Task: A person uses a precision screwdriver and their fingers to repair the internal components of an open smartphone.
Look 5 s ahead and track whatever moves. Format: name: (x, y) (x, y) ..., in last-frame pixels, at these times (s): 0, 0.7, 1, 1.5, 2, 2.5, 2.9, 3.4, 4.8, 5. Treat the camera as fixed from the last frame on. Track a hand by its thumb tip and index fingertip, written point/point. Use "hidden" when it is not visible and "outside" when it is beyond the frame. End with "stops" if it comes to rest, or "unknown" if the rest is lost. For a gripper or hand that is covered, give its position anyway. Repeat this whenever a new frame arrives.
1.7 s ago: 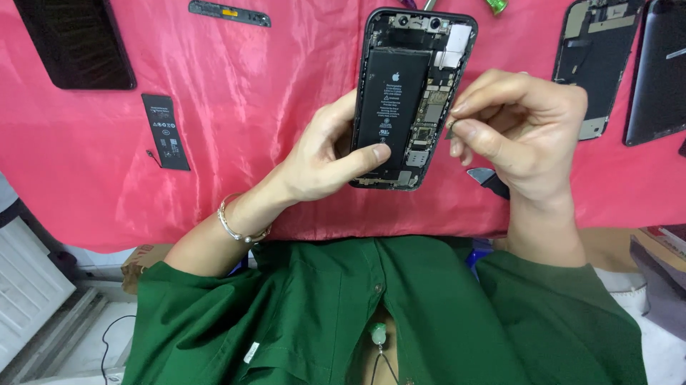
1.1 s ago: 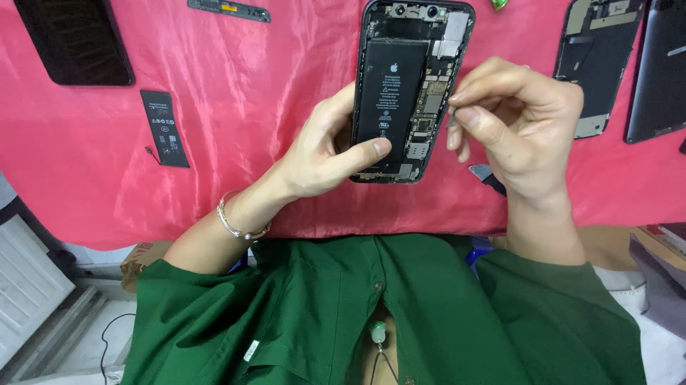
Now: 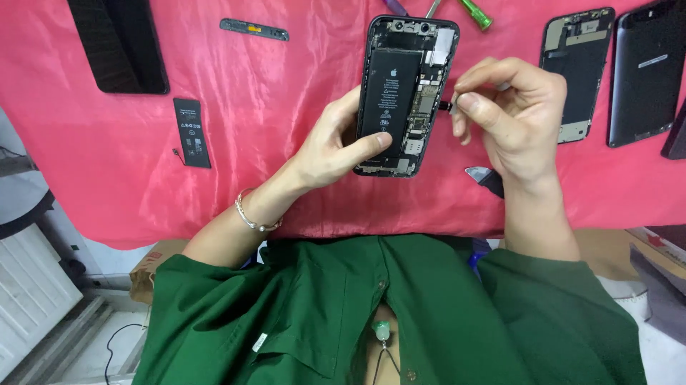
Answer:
small metal bracket: (454, 102) (445, 99) (436, 106) (423, 105) (423, 107) (422, 109) (425, 111) (445, 106) (420, 113) (417, 115)
right hand: (459, 96)/(462, 87) (448, 97)/(453, 93) (436, 105)/(444, 103) (423, 101)/(431, 102) (432, 102)/(428, 93) (421, 106)/(429, 95) (428, 102)/(432, 96) (455, 97)/(459, 97) (434, 108)/(429, 109) (426, 107)/(422, 109)

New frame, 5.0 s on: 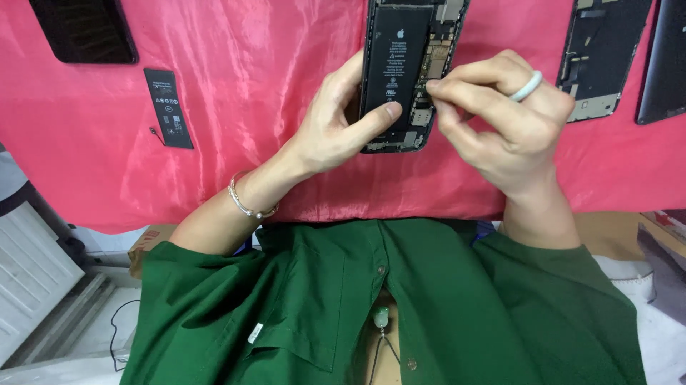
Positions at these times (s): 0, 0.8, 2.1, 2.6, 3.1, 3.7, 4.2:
open smartphone with exposed battery: (412, 64) (407, 67) (401, 71) (403, 73) (400, 70) stops
small metal bracket: (427, 89) (420, 91) hidden (424, 94) (446, 88) (446, 97) (428, 98)
left hand: (399, 102)/(408, 60) (400, 97)/(402, 57) (409, 92)/(402, 64) (410, 94)/(405, 63) (399, 86)/(396, 78) stops
right hand: (439, 79)/(433, 81) (439, 84)/(430, 83) (447, 75)/(448, 75) (430, 84)/(436, 87) (452, 84)/(471, 83) (452, 84)/(466, 79) (436, 87)/(445, 84)

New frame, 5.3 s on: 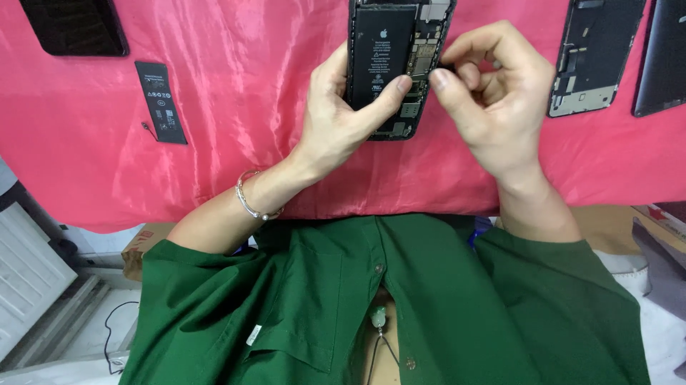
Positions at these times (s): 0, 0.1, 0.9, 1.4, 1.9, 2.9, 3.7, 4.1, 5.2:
open smartphone with exposed battery: (397, 58) (396, 58) (395, 58) (397, 55) (398, 53) (394, 49) stops
small metal bracket: hidden hidden hidden hidden hidden (461, 58) (437, 71) (434, 68) (442, 67)
left hand: (407, 78)/(399, 51) (407, 79)/(399, 54) (406, 75)/(398, 53) (405, 73)/(400, 49) (397, 67)/(397, 56) (391, 63)/(392, 47) (392, 65)/(392, 52) stops
right hand: (435, 66)/(448, 59) (427, 67)/(447, 60) (430, 68)/(446, 59) (424, 71)/(435, 64) (445, 72)/(456, 71) (469, 50)/(465, 44) (439, 67)/(450, 65) (436, 65)/(446, 63) (443, 64)/(451, 60)

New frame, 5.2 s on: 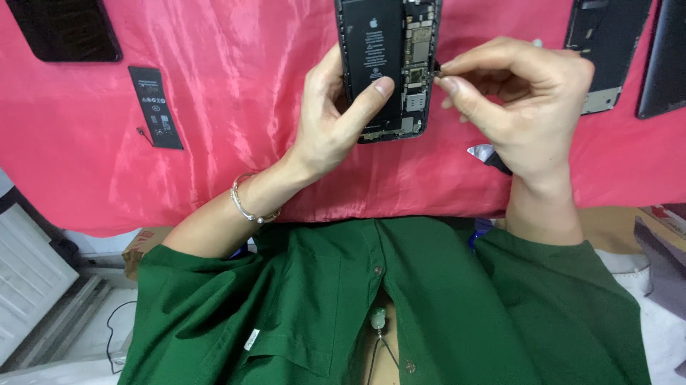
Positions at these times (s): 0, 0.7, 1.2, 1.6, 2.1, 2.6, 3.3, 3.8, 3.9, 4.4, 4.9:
open smartphone with exposed battery: (387, 53) (380, 50) (380, 50) (384, 50) (401, 61) (406, 64) stops
small metal bracket: (437, 74) (426, 67) (427, 63) (451, 55) (461, 57) (451, 66) (436, 79) (435, 82) (437, 82) (440, 75) (452, 67)
left hand: (389, 78)/(387, 59) (386, 81)/(381, 49) (387, 80)/(382, 50) (389, 81)/(384, 57) (395, 85)/(396, 65) (397, 85)/(399, 63) (402, 87)/(405, 59) stops
right hand: (439, 71)/(447, 67) (425, 64)/(435, 61) (428, 62)/(438, 56) (450, 54)/(457, 57) (470, 52)/(475, 46) (451, 62)/(465, 60) (440, 65)/(454, 67) (441, 72)/(445, 73) (442, 72)/(448, 69) (448, 63)/(455, 58) (461, 53)/(469, 51)

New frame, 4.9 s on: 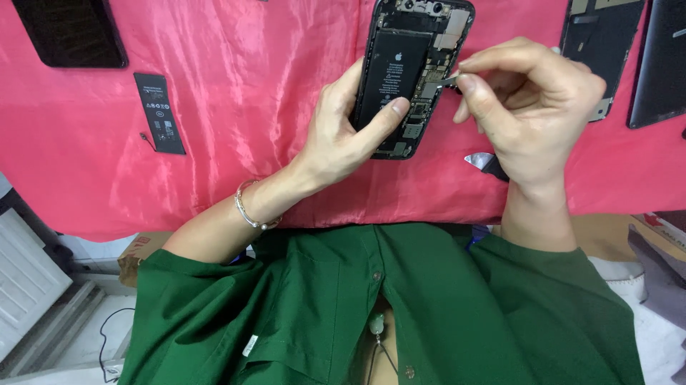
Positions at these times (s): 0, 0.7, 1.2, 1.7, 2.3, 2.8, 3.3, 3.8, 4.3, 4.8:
open smartphone with exposed battery: (409, 78) (411, 77) (409, 78) (409, 79) (410, 80) (406, 86) (404, 91) (393, 81) (526, 163) hidden
small metal bracket: (449, 79) (454, 72) (452, 75) (445, 83) (458, 80) (457, 70) (455, 62) (454, 75) (607, 186) hidden
left hand: (404, 99)/(405, 66) (404, 99)/(405, 63) (403, 98)/(406, 66) (402, 98)/(406, 64) (405, 97)/(407, 67) (402, 102)/(406, 67) (409, 100)/(405, 84) (410, 94)/(376, 17) (556, 191)/(562, 178) unknown
right hand: (458, 67)/(466, 65) (453, 67)/(464, 69) (454, 68)/(469, 63) (445, 79)/(455, 78) (461, 70)/(468, 70) (459, 66)/(462, 65) (463, 64)/(465, 46) (470, 76)/(483, 49) unknown

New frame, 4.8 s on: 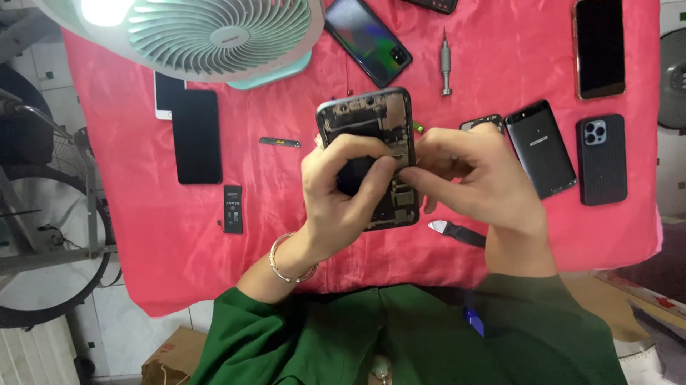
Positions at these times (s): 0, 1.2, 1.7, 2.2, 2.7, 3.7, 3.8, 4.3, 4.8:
open smartphone with exposed battery: (371, 158) (362, 142) (375, 150) (378, 152) (379, 151) (378, 147) (376, 148) (380, 147) (382, 152)
small metal bracket: (399, 166) hidden hidden hidden hidden (396, 141) (395, 141) (398, 141) (400, 140)
left hand: (384, 158)/(384, 159) (374, 145)/(367, 150) (387, 150)/(373, 158) (390, 151)/(371, 149) (372, 143)/(375, 128) (390, 144)/(386, 125) (391, 145)/(387, 127) (391, 139)/(393, 135) (379, 138)/(378, 128)
right hand: (399, 175)/(406, 171) (389, 173)/(394, 157) (403, 160)/(408, 150) (412, 158)/(414, 152) (413, 147)/(411, 147) (411, 140)/(403, 137) (409, 140)/(405, 142) (406, 138)/(400, 137) (408, 141)/(405, 143)

